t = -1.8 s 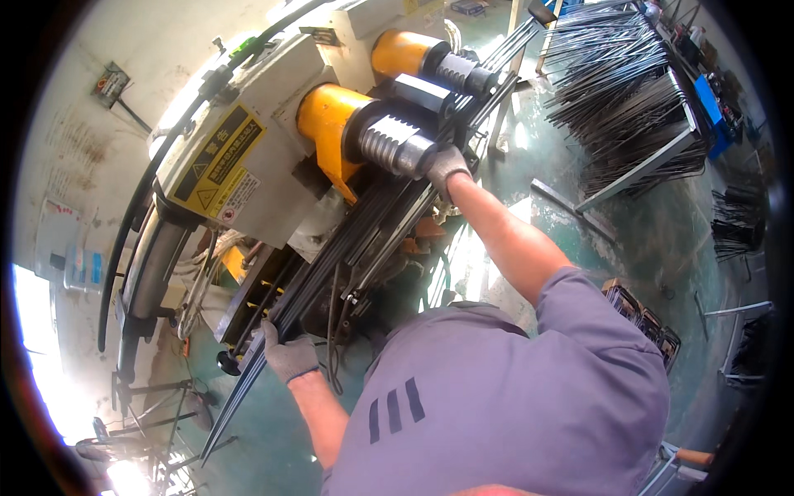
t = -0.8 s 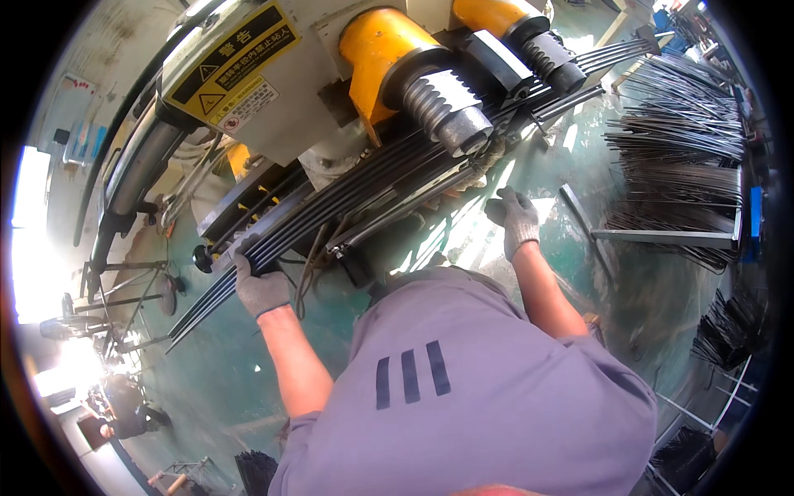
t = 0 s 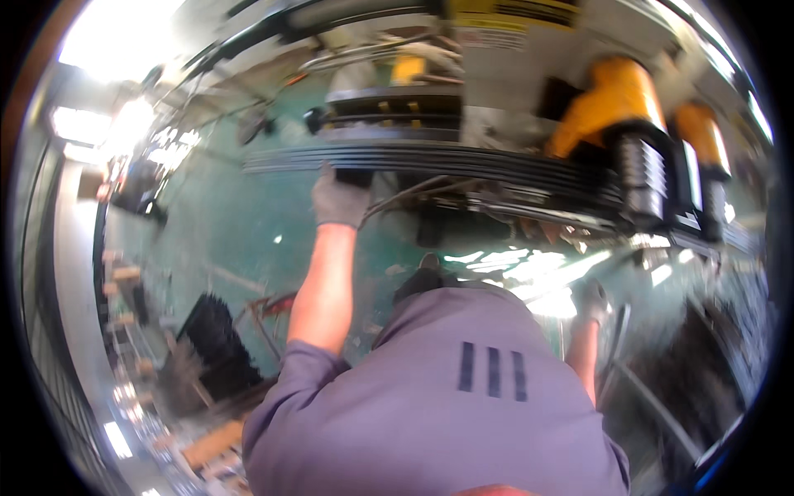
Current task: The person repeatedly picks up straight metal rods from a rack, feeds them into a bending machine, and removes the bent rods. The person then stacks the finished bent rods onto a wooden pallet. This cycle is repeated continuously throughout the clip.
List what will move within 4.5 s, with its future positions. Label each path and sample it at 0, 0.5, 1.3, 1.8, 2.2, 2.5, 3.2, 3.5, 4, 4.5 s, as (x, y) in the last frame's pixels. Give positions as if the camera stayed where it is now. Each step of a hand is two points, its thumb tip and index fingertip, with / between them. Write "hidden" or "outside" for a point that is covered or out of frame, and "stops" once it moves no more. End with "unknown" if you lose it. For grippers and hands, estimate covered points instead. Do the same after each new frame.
first bundle of dark metal rods: (620, 196) (472, 170) (609, 186) (653, 198) (653, 198) (653, 198) (657, 196) (646, 192) (638, 182) (629, 181)
left hand: (325, 160)/(345, 142) (243, 165)/(258, 155) (268, 177)/(262, 169) (461, 232)/(463, 220) (439, 216)/(445, 215) (425, 209)/(429, 208) (398, 143)/(419, 123) (345, 38)/(370, 34) unknown
right hand: (594, 279)/(588, 281) (554, 308)/(549, 312) (540, 304)/(533, 311) (593, 280)/(589, 284) (557, 339)/(551, 344) (553, 347)/(548, 352) (657, 243)/(657, 234) (671, 225)/(670, 211) (674, 180)/(669, 171) (675, 181)/(676, 174)

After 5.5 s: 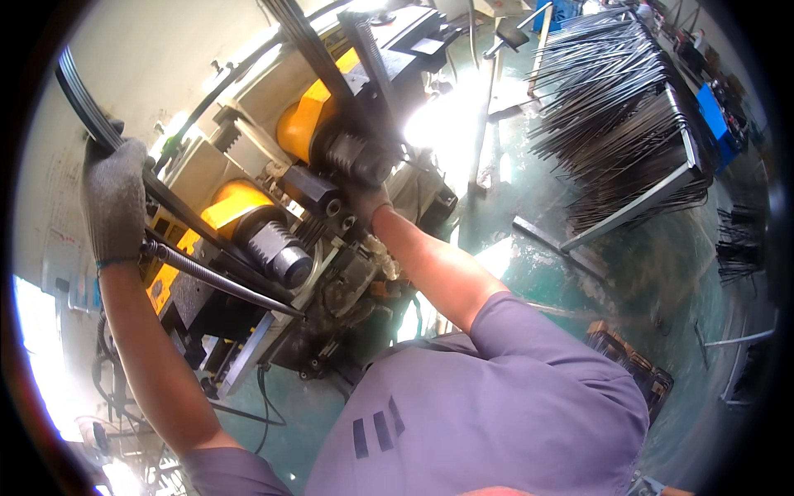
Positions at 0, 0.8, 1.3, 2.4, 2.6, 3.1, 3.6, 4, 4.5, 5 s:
first bundle of dark metal rods: (323, 233) (328, 226) (326, 229) (379, 293) (423, 342) (457, 424) (551, 473) (605, 435) (657, 374) (576, 416)
left hand: (129, 142)/(135, 149) (112, 166)/(125, 162) (129, 169)/(124, 162) (152, 395)/(154, 365) outside (523, 494)/(521, 495) (634, 473)/(634, 471) (681, 448)/(681, 446) (697, 429)/(698, 425) (626, 420)/(628, 419)
right hand: (341, 192)/(331, 176) (347, 197)/(345, 189) (348, 199)/(341, 191) (394, 219)/(385, 219) (413, 244)/(410, 255) (401, 421)/(399, 417) (508, 488)/(503, 486) (573, 468)/(570, 473) (633, 440)/(630, 438) (575, 458)/(564, 460)

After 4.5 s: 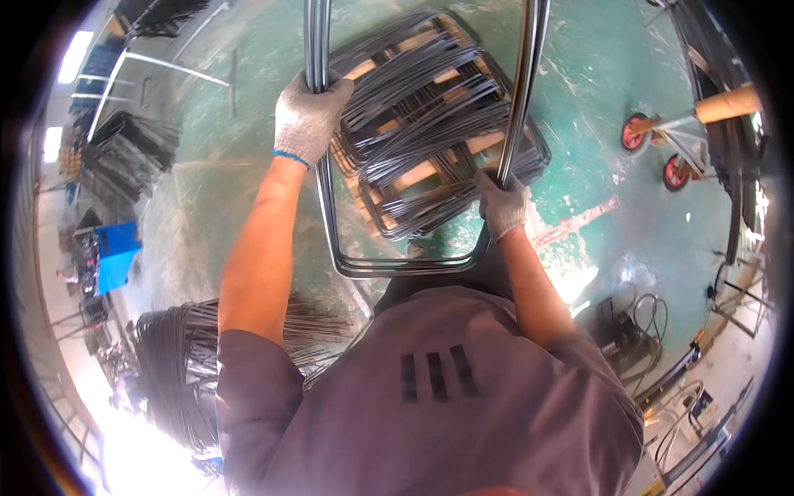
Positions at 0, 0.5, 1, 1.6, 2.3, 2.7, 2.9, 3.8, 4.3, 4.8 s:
first bundle of dark metal rods: (407, 267) (512, 246) (514, 219) (514, 188) (573, 146) (573, 146) (573, 146) hidden hidden hidden
left hand: (348, 85)/(341, 90) (432, 153)/(426, 149) (448, 143)/(444, 138) (475, 197)/(473, 196) (520, 151)/(518, 147) (649, 182)/(645, 177) (636, 157)/(632, 153) (660, 117)/(657, 115) (674, 118)/(671, 117) (676, 130)/(673, 129)
right hand: (482, 174)/(481, 179) (527, 165)/(534, 167) (516, 146)/(521, 146) (528, 155)/(535, 146) (749, 162)/(750, 164) (726, 133)/(723, 136) (731, 138)/(728, 140) (732, 132)/(732, 141) (725, 134)/(725, 134) (746, 156)/(743, 164)

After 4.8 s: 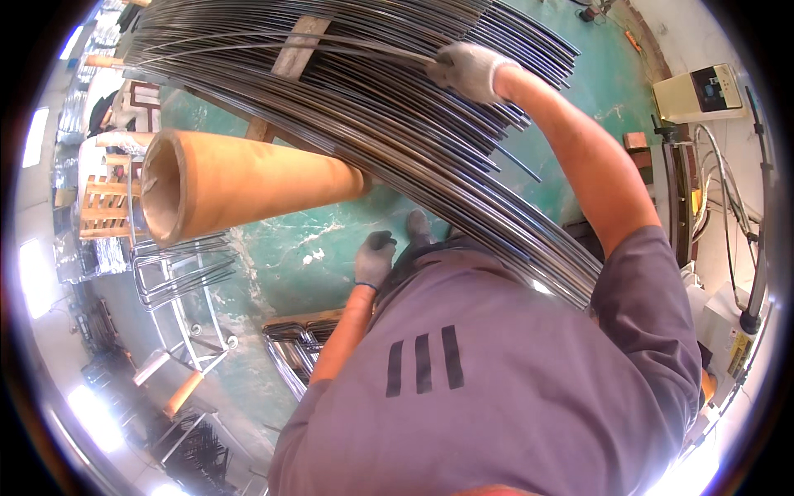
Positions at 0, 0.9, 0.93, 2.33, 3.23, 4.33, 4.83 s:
second bundle of dark metal rods: (292, 42) (306, 53) (306, 52) (478, 165) (644, 354) (666, 391) (666, 403)
left hand: (389, 245)/(388, 236) (393, 235)/(391, 228) (394, 235)/(392, 228) (442, 143)/(479, 149) (703, 391)/(694, 384) (740, 271)/(736, 275) (719, 248)/(715, 253)
right hand: (429, 73)/(446, 80) (474, 130)/(484, 132) (472, 129)/(482, 129) (641, 339)/(642, 341) (605, 354)/(602, 357) (642, 412)/(645, 407) (670, 397)/(668, 398)

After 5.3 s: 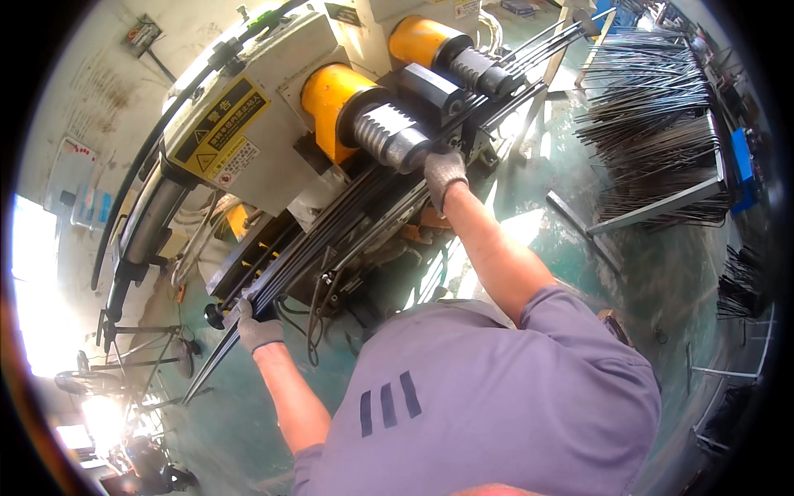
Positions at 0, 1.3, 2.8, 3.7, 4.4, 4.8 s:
second bundle of dark metal rods: (434, 139) (400, 153) (299, 216) (432, 123) stops
left hand: (240, 298)/(245, 294) (243, 301)/(248, 291) (196, 395)/(201, 380) (333, 298)/(338, 299) (367, 287)/(370, 288) (390, 270)/(393, 271)
right hand: (424, 148)/(424, 146) (462, 193)/(459, 199) (467, 273)/(464, 274) (501, 257)/(502, 264) (499, 324)/(501, 327) (506, 342)/(506, 348)

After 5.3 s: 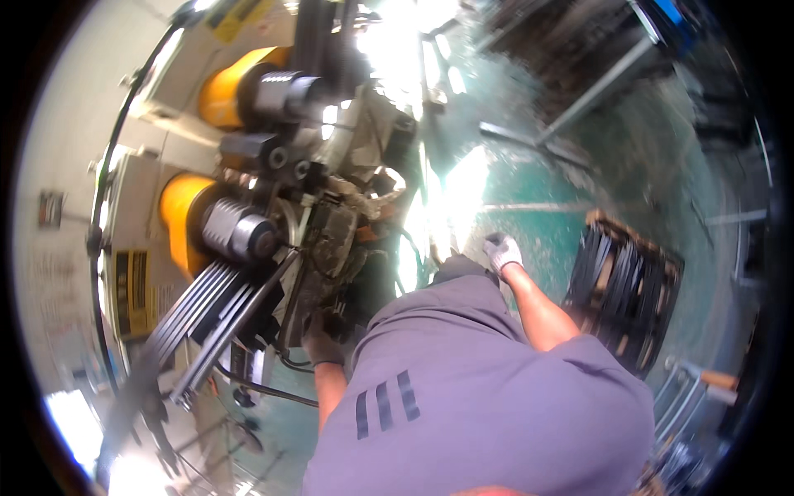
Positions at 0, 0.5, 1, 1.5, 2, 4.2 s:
second bundle of dark metal rods: (267, 186) (267, 186) (278, 185) (276, 190) (276, 191) (402, 186)
left hand: (317, 315)/(320, 311) (154, 418)/(149, 404) unknown
right hand: (482, 239)/(485, 238) (313, 136)/(310, 129) (287, 130)/(283, 130) (278, 128)/(283, 124) (278, 129)/(286, 126) (366, 150)/(357, 160)

